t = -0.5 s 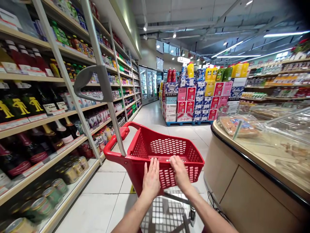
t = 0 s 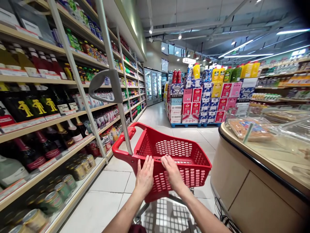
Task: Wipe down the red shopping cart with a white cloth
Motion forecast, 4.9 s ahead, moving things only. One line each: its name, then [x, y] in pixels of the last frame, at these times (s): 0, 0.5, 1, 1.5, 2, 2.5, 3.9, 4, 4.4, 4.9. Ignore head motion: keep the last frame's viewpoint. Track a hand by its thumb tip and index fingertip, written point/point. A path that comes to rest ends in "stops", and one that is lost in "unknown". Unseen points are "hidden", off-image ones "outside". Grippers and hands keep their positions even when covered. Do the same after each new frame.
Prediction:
small white cloth: [165, 159] [166, 162] [157, 159] [172, 160] [186, 159] [185, 161] [202, 164] [195, 163] [196, 163] [175, 163]
left hand: [149, 174]/[153, 160] [128, 169]/[130, 154] unknown
right hand: [171, 168]/[165, 160] [168, 167]/[160, 158] [160, 164]/[154, 157] [169, 162]/[165, 155] [185, 163]/[181, 156] [194, 167]/[187, 158] [199, 169]/[195, 159] [197, 169]/[193, 160] [199, 171]/[194, 159] [185, 171]/[178, 161]

